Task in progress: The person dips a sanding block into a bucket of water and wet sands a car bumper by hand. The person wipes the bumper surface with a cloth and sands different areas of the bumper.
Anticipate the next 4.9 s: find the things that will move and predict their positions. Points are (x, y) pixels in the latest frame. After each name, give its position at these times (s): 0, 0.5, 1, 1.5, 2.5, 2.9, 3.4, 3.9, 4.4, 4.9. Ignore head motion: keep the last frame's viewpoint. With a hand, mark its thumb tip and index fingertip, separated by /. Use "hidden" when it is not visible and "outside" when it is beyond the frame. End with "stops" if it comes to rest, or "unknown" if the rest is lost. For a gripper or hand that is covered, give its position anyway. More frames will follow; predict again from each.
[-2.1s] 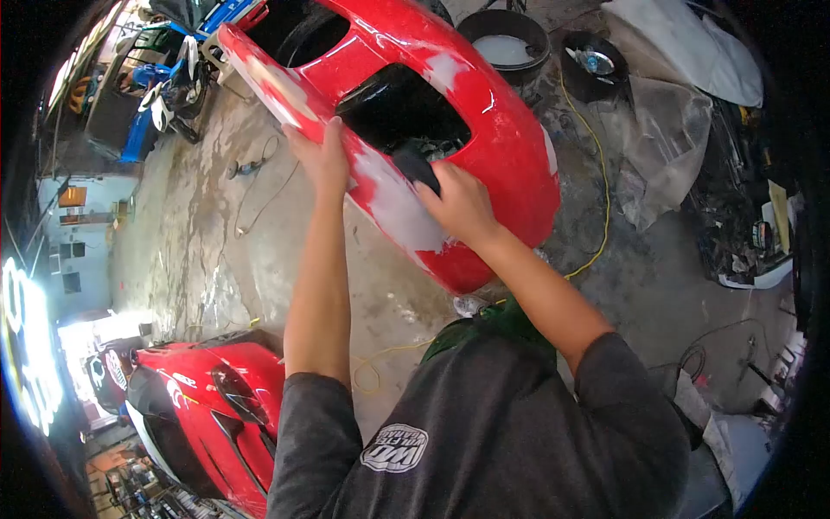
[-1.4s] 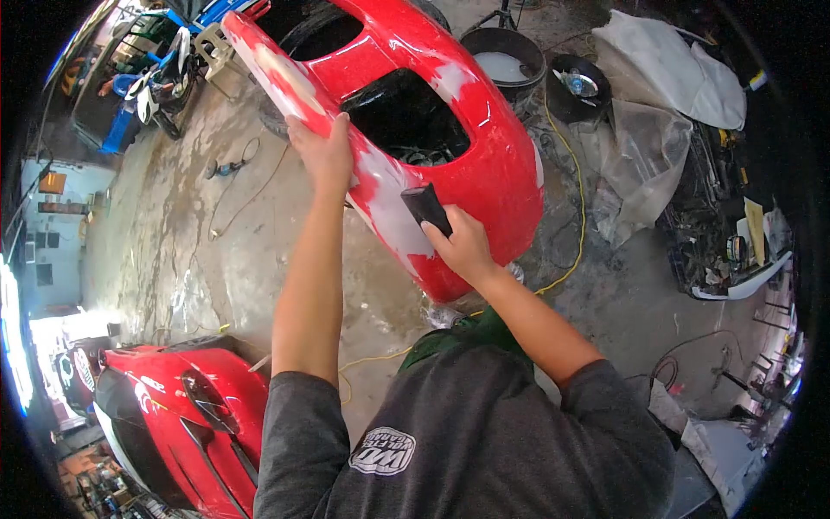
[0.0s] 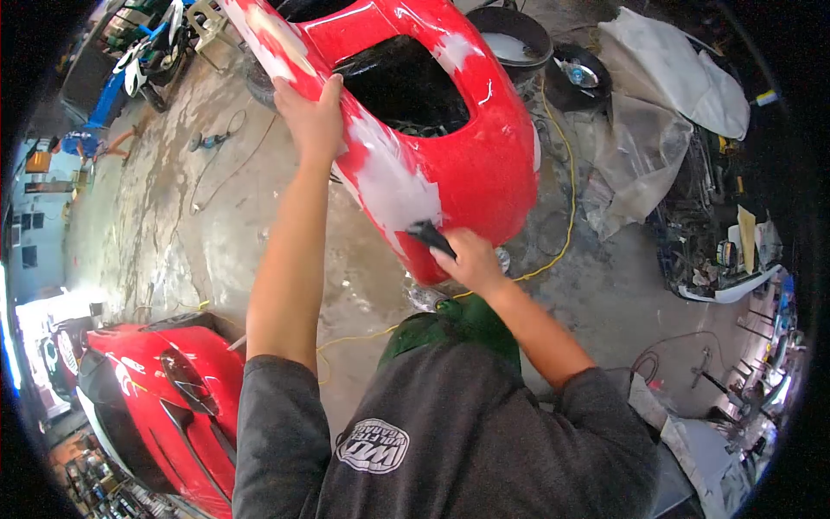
black sanding block: (432, 239) (579, 220) (616, 182) (567, 55) (431, 24) (353, 109) (359, 130) (389, 156) (329, 113) (349, 111)
left hand: (339, 78)/(276, 83) (411, 183)/(338, 170) (342, 121)/(300, 131) (352, 113)/(307, 124) (386, 142)/(316, 157) (415, 167)/(331, 189) stops
right hand: (435, 251)/(445, 237) (575, 224)/(579, 222) (624, 169)/(616, 172) (575, 59)/(569, 47) (461, 38)/(428, 10) (377, 125)/(347, 120) (384, 125)/(359, 136) (414, 148)/(392, 157) (358, 115)/(329, 115) (375, 115)/(346, 113)

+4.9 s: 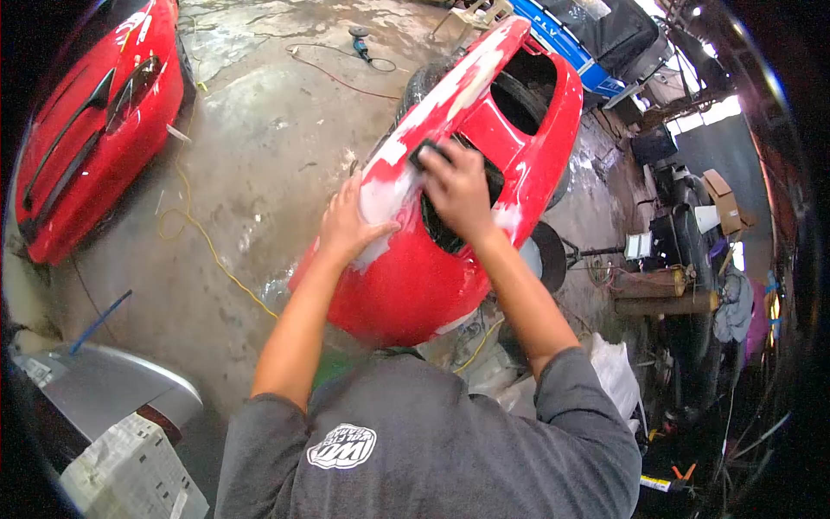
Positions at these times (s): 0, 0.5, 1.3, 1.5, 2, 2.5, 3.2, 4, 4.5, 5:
black sanding block: (428, 157) (408, 190) (430, 149) (413, 180) (418, 181) (562, 257) (486, 244) (370, 228) (380, 208) (355, 233)
left hand: (396, 227)/(354, 171) (396, 226)/(357, 172) (393, 225)/(354, 171) (395, 227)/(356, 172) (390, 223)/(357, 171) (449, 135)/(419, 88) (353, 262)/(305, 240) (326, 278)/(307, 269) (287, 297)/(305, 283) (291, 294)/(307, 281)
right hand: (430, 178)/(426, 155) (412, 211)/(403, 192) (432, 165)/(426, 147) (419, 202)/(410, 185) (427, 200)/(416, 184) (555, 264)/(569, 250) (505, 259)/(503, 255) (388, 238)/(365, 231) (407, 214)/(375, 215) (378, 237)/(352, 241)

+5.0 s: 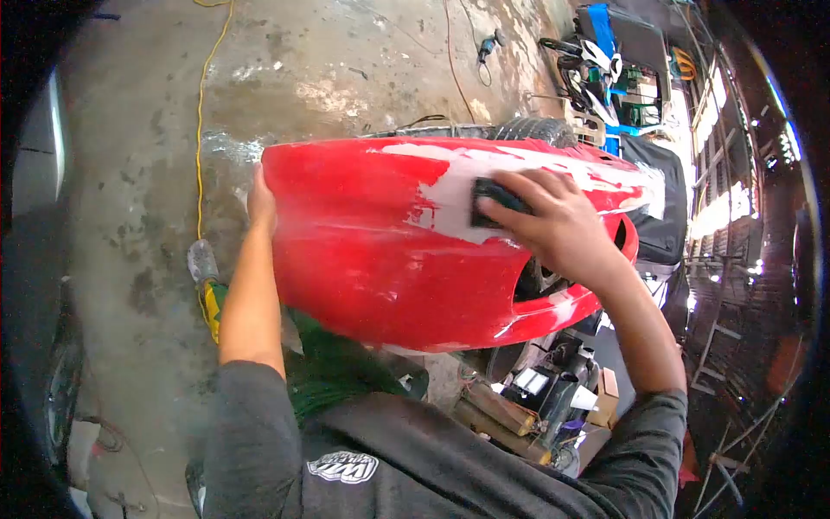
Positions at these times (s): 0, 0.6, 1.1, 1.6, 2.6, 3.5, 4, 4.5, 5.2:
black sanding block: (498, 202) (460, 184) (431, 192) (428, 203) (464, 202) (440, 199) (467, 206) (485, 211) (560, 397)
left hand: (256, 164)/(282, 166) (255, 166)/(280, 164) (256, 166)/(280, 164) (255, 168)/(279, 167) (257, 163)/(283, 160) (255, 165)/(280, 164) (254, 165)/(283, 162) (250, 166)/(278, 165) (491, 238)/(508, 167)
right hand: (516, 234)/(487, 205) (474, 216)/(446, 191) (436, 227)/(408, 205) (445, 240)/(415, 217) (470, 231)/(453, 206) (436, 233)/(412, 212) (466, 245)/(445, 223) (483, 248)/(466, 227) (550, 406)/(567, 394)

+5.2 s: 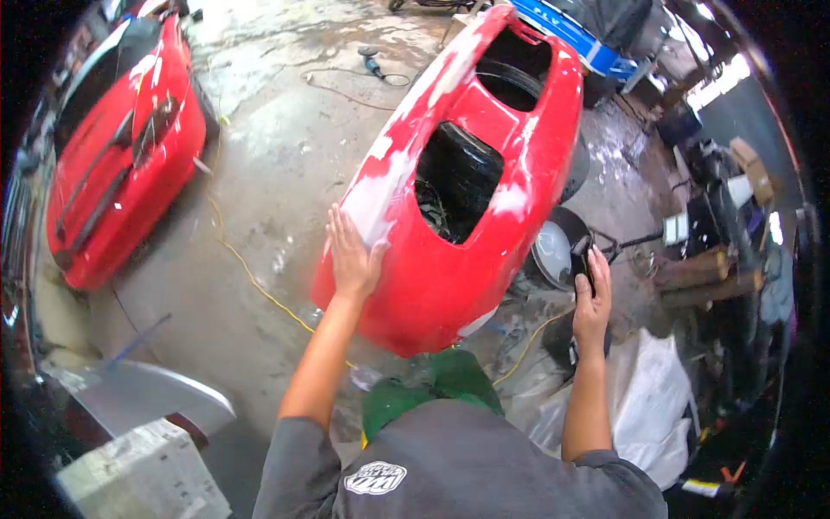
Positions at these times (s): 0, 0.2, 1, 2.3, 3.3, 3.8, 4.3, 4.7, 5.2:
black sanding block: (582, 262) (585, 296) hidden (362, 428) (338, 278) (356, 275) (357, 252) (362, 199) (346, 229)
left hand: (383, 240)/(344, 209) (423, 176)/(391, 133) (411, 280)/(399, 235) (335, 302)/(359, 297) (362, 203)/(419, 195) (370, 187)/(411, 217) (395, 203)/(418, 215) (407, 203)/(419, 220) (417, 202)/(418, 223)
right hand: (580, 277)/(588, 253) (583, 307)/(592, 285) (525, 255)/(527, 260) (377, 432)/(380, 431) (342, 270)/(354, 295) (366, 278)/(370, 294) (361, 238)/(362, 258) (361, 189)/(359, 211) (350, 218)/(346, 245)

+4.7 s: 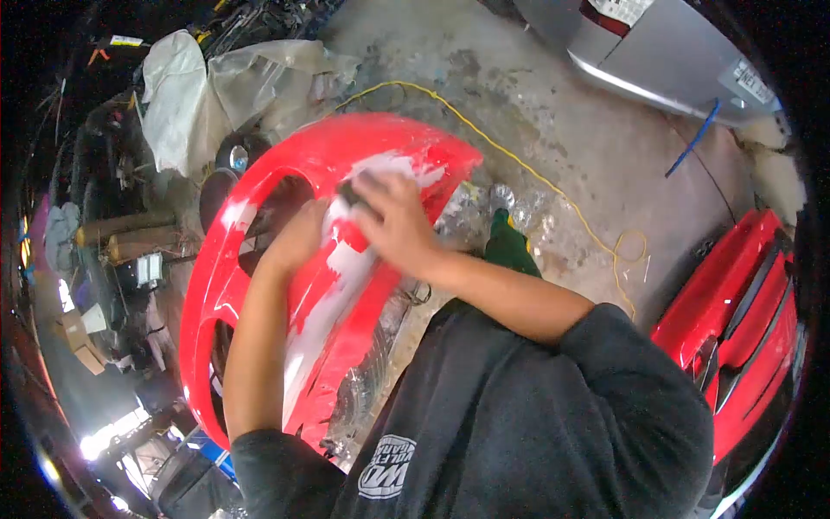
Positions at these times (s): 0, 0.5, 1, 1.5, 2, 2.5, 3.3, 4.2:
black sanding block: (358, 196) (389, 172) (363, 198) (359, 178) (411, 171) (357, 210) (413, 166) (387, 174)
left hand: (325, 209)/(325, 202) (317, 213)/(323, 196) (318, 212)/(322, 202) (318, 213)/(322, 198) (316, 209)/(325, 200) (320, 210)/(331, 202) (311, 219)/(318, 203) (311, 217)/(312, 204)
right hand: (361, 210)/(361, 181) (383, 184)/(386, 153) (368, 214)/(366, 185) (361, 194)/(364, 166) (408, 181)/(411, 159) (350, 228)/(353, 199) (409, 177)/(412, 155) (387, 192)/(391, 162)

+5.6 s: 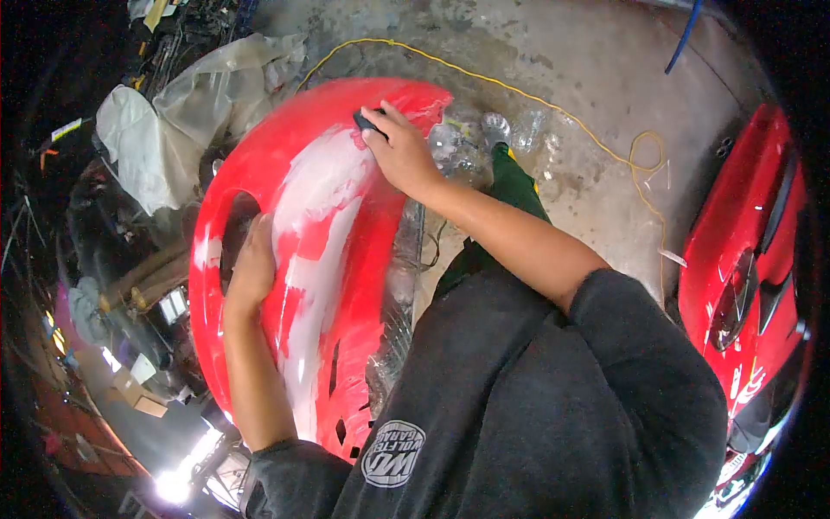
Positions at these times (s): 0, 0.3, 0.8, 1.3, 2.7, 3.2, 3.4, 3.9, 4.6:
black sanding block: (370, 123) (321, 147) (281, 210) (325, 132) (530, 95) (662, 158) (673, 158) (610, 53) outside
left hand: (265, 231)/(266, 217) (266, 236)/(268, 217) (264, 233)/(266, 212) (267, 237)/(269, 216) (317, 236)/(259, 217) (388, 118)/(331, 108) (422, 106)/(377, 89) (439, 39)/(424, 41) (336, 28)/(333, 34)
right hand: (365, 148)/(360, 125) (327, 153)/(321, 133) (280, 231)/(271, 210) (318, 153)/(309, 131) (518, 82)/(516, 66) (655, 147)/(652, 141) (663, 150)/(661, 142) (641, 88)/(645, 81) outside

